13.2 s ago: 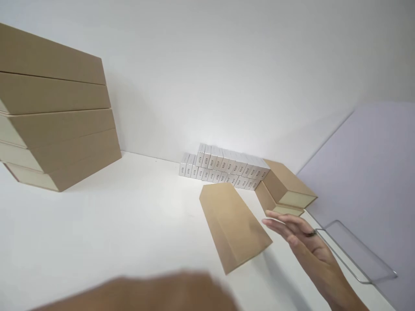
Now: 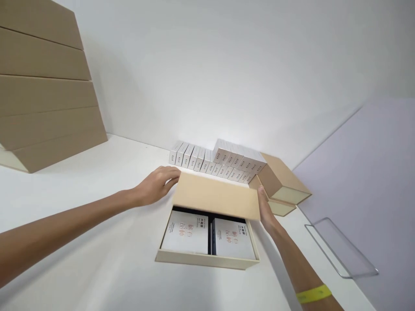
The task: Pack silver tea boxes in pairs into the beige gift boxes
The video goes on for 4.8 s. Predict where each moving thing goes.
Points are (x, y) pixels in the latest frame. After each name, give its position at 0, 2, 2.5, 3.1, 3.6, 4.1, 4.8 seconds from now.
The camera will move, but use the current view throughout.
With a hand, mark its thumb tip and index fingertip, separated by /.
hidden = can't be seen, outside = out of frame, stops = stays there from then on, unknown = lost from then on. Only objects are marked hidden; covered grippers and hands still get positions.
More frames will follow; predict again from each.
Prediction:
beige gift box: (211, 223) (102, 149) (88, 161) (78, 160) stops
stack of silver tea boxes: (230, 154) (230, 154) (230, 154) (230, 154) (230, 154) (231, 149) (205, 194)
left hand: (179, 177)/(184, 182) (78, 184)/(45, 147) (75, 187)/(36, 164) (151, 182)/(148, 175) (231, 174)/(223, 150) (234, 161)/(219, 142) (192, 215)/(188, 180)

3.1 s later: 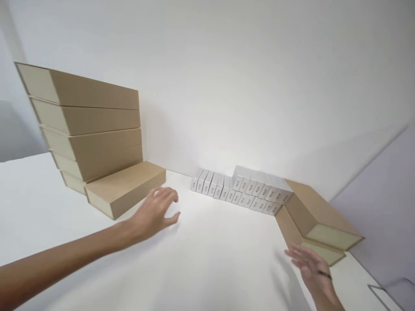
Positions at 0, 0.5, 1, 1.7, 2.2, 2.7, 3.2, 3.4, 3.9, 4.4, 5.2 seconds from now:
stack of silver tea boxes: (250, 181) (250, 181) (248, 177) (223, 227) (184, 255) (189, 257) (198, 265) (201, 264) (203, 255) (202, 242) (204, 240)
silver tea box: hidden hidden hidden hidden (188, 283) (189, 282) (200, 294) (205, 295) (210, 291) (251, 310) (240, 284)
left hand: (175, 209)/(173, 202) (252, 203)/(242, 177) (255, 188)/(238, 169) (212, 248)/(208, 208) (161, 302)/(183, 232) (175, 306)/(190, 230) outside/(197, 236) outside/(199, 239) (185, 291)/(199, 239) (187, 261)/(201, 227) (187, 268)/(196, 223)
right hand: (302, 258)/(298, 248) (304, 239)/(328, 239) (286, 267)/(300, 262) (269, 286)/(279, 271) outside/(208, 224) (186, 309)/(203, 230) outside/(220, 237) (205, 310)/(227, 253) (203, 298)/(221, 261) outside/(245, 257) (253, 289)/(258, 275)

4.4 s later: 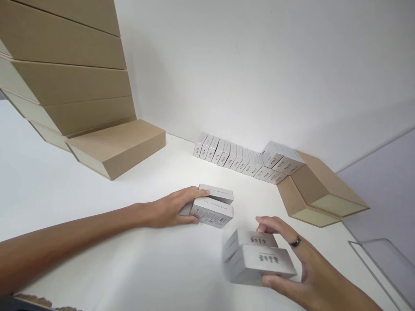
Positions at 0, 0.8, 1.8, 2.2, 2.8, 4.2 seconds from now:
silver tea box: (261, 264) (247, 241) (259, 241) (238, 234) (240, 236) (229, 230)
left hand: (195, 221)/(209, 192) (195, 227)/(202, 188) (195, 229)/(202, 187) (205, 235)/(208, 193) (195, 228)/(205, 188) (204, 257)/(209, 185)
right hand: (265, 272)/(255, 221) (261, 247)/(264, 235) (262, 246)/(267, 236) (242, 241)/(245, 222) (250, 242)/(254, 225) (230, 244)/(246, 200)

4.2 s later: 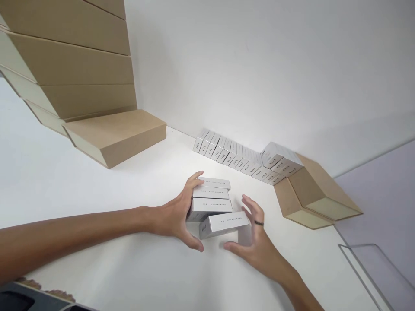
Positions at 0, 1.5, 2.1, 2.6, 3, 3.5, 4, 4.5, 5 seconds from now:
stack of silver tea boxes: (211, 199) (213, 196) (213, 216) (210, 206) (212, 213) (196, 197) (167, 154) stops
silver tea box: (224, 225) (213, 215) (211, 238) (207, 226) (208, 229) (183, 198) (162, 172) stops
left hand: (198, 251)/(207, 180) (198, 224)/(210, 177) (191, 256)/(215, 189) (204, 242)/(224, 187) (192, 250)/(215, 185) (192, 203)/(193, 164) (162, 120)/(158, 125) (192, 224)/(194, 222) (195, 232)/(199, 223)
right hand: (225, 240)/(244, 198) (218, 237)/(230, 184) (211, 255)/(224, 195) (207, 252)/(227, 190) (203, 248)/(222, 191) (192, 204)/(217, 171) (186, 143)/(195, 154) (271, 173)/(284, 168) (278, 152)/(294, 155)

